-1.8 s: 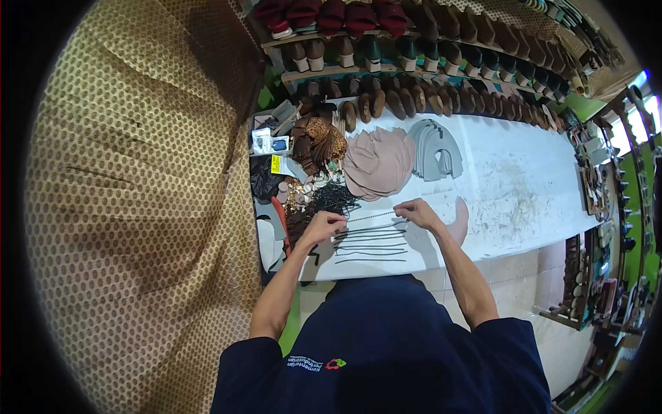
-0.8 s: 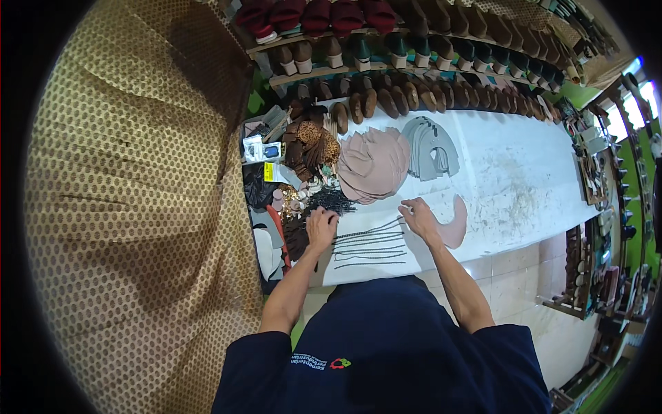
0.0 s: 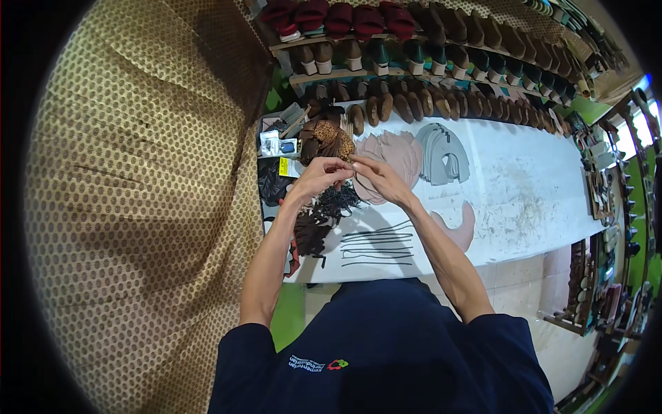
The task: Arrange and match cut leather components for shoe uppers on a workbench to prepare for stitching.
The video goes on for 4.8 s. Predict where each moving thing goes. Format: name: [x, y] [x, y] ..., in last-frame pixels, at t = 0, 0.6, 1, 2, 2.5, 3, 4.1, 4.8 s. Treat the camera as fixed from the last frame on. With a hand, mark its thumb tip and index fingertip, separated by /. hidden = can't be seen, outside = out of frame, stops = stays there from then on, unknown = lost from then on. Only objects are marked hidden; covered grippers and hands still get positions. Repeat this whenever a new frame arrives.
thin black cord: hidden hidden hidden [339, 182] [319, 175] [340, 197] [378, 223] [378, 223]
left hand: [350, 175]/[350, 174] [342, 185]/[342, 184] [343, 193]/[346, 186] [330, 185]/[325, 183] [305, 173]/[304, 169] [302, 197]/[300, 192] [328, 199]/[328, 192] [332, 175]/[330, 174]
right hand: [358, 166]/[354, 162] [378, 199]/[378, 196] [388, 210]/[389, 208] [349, 187]/[349, 177] [331, 180]/[331, 178] [377, 197]/[377, 197] [409, 205]/[412, 203] [395, 196]/[396, 192]

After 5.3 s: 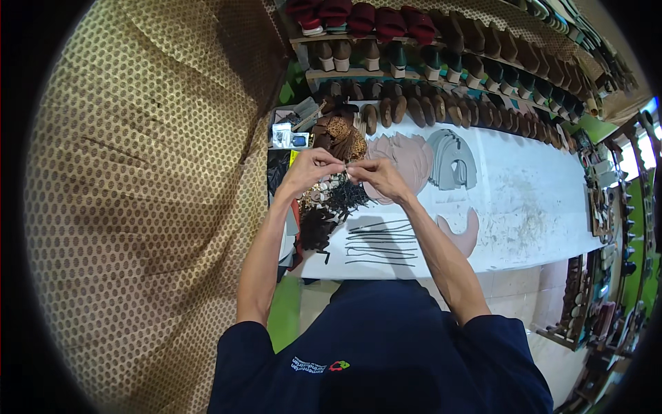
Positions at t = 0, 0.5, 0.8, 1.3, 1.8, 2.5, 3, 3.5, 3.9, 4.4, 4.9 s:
thin black cord: hidden hidden [346, 188] [353, 163] [359, 166] [385, 214] stops
left hand: [342, 168]/[341, 164] [350, 194]/[340, 193] [346, 188]/[341, 185] [351, 158]/[349, 161] [335, 158]/[341, 166] [354, 217]/[355, 219] [349, 221]/[351, 218] [345, 231]/[345, 221] [338, 239]/[338, 229] [346, 237]/[346, 227] [350, 236]/[351, 226]
right hand: [352, 170]/[347, 168] [395, 196]/[394, 194] [417, 196]/[417, 195] [359, 158]/[356, 155] [372, 165]/[372, 169] [413, 211]/[412, 211] [424, 216]/[420, 214] [424, 229]/[421, 225] [419, 235]/[423, 227] [420, 242]/[425, 238] [419, 250]/[425, 247]

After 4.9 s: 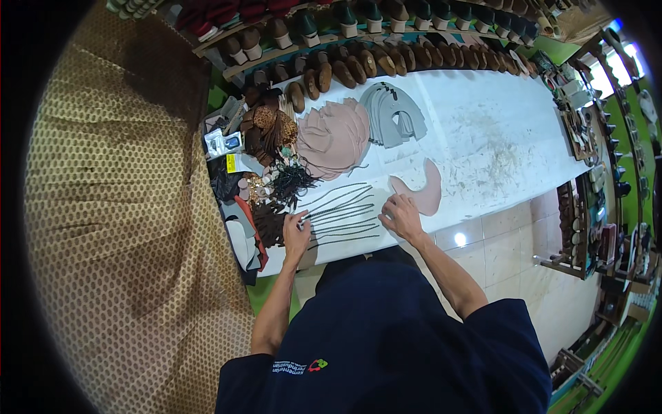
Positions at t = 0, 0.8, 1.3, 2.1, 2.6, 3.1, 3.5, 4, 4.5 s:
thin black cord: [344, 239] [351, 238] [344, 240] [344, 240] [353, 238] [376, 226] [391, 205] [426, 190] [416, 198]
left hand: [308, 221]/[306, 211] [343, 236]/[344, 226] [305, 208]/[304, 203] [283, 199]/[281, 196] [334, 219]/[333, 216] [376, 232]/[376, 227] [395, 203]/[397, 200] [426, 188]/[424, 187] [401, 188]/[395, 187]
right hand: [381, 217]/[386, 212] [379, 239]/[381, 235] [370, 190]/[374, 188] [342, 176]/[345, 174] [379, 241]/[385, 235] [382, 232]/[384, 227] [394, 210]/[398, 195] [439, 199]/[441, 193] [441, 207]/[441, 206]

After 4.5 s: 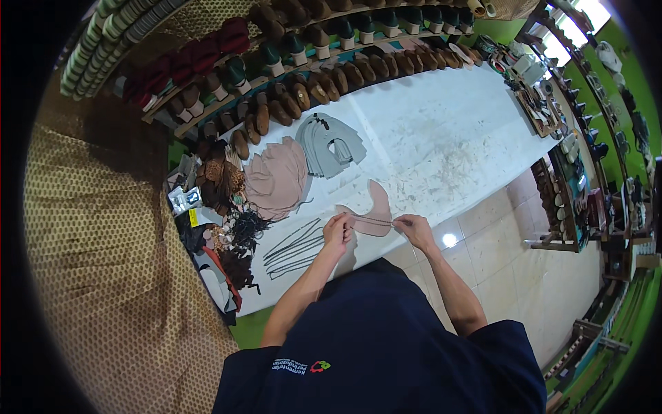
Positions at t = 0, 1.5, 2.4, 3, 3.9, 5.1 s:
thin black cord: [370, 219] [353, 209] [351, 209] [357, 210] [359, 213] [359, 217]
left hand: [351, 214]/[347, 213] [345, 223]/[339, 212] stops
right hand: [395, 224]/[396, 222] [344, 208]/[345, 206] [344, 207]/[345, 205] [356, 209]/[358, 205] [355, 213]/[357, 208] [354, 214]/[358, 214]

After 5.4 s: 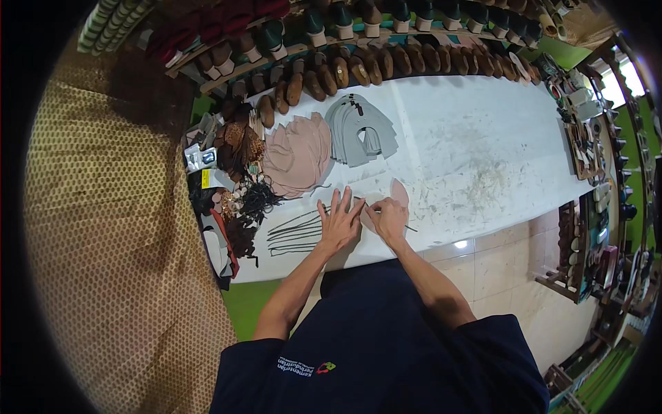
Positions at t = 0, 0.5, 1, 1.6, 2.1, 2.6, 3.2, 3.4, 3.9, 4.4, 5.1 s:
right hand: [368, 208]/[374, 209] [377, 219]/[382, 213] [378, 219]/[381, 219] [378, 216]/[381, 216] [376, 218]/[381, 215] [384, 222]/[386, 216] [386, 216]/[388, 214] [385, 215]/[388, 214] [393, 222]/[396, 216] [395, 216]/[397, 213] [395, 213]/[397, 210]

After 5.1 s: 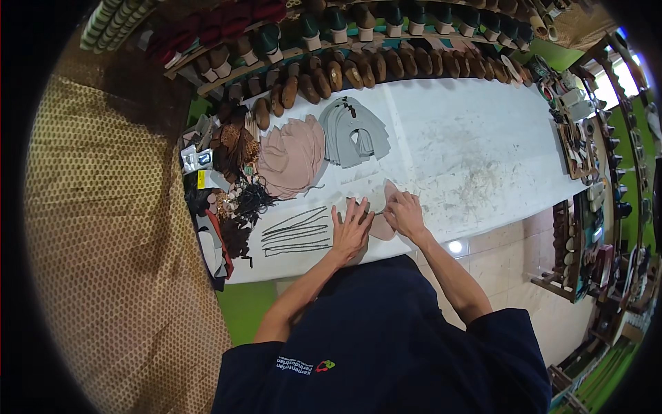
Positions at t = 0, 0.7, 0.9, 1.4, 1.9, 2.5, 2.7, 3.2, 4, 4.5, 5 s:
pink U-shaped leather piece: [381, 228] [381, 228] [381, 228] [387, 225] [395, 220] [395, 220] [396, 220] [396, 219] [399, 214] stops
left hand: [367, 228]/[374, 212] [373, 230]/[374, 211] [372, 229]/[373, 210] [371, 231]/[372, 211] [372, 237]/[374, 211] [374, 235]/[376, 209] [374, 235]/[377, 210] [375, 234]/[379, 210] [392, 226]/[382, 208] [395, 222]/[383, 206] [397, 221]/[385, 205]
right hand: [387, 214]/[390, 211] [400, 226]/[406, 219] [406, 222]/[408, 219] [405, 204]/[405, 201] [402, 202]/[402, 199] [401, 199]/[400, 196] [401, 200]/[400, 196] [399, 197]/[397, 192] [395, 194]/[394, 190] [392, 193]/[390, 190] [388, 192]/[388, 189]

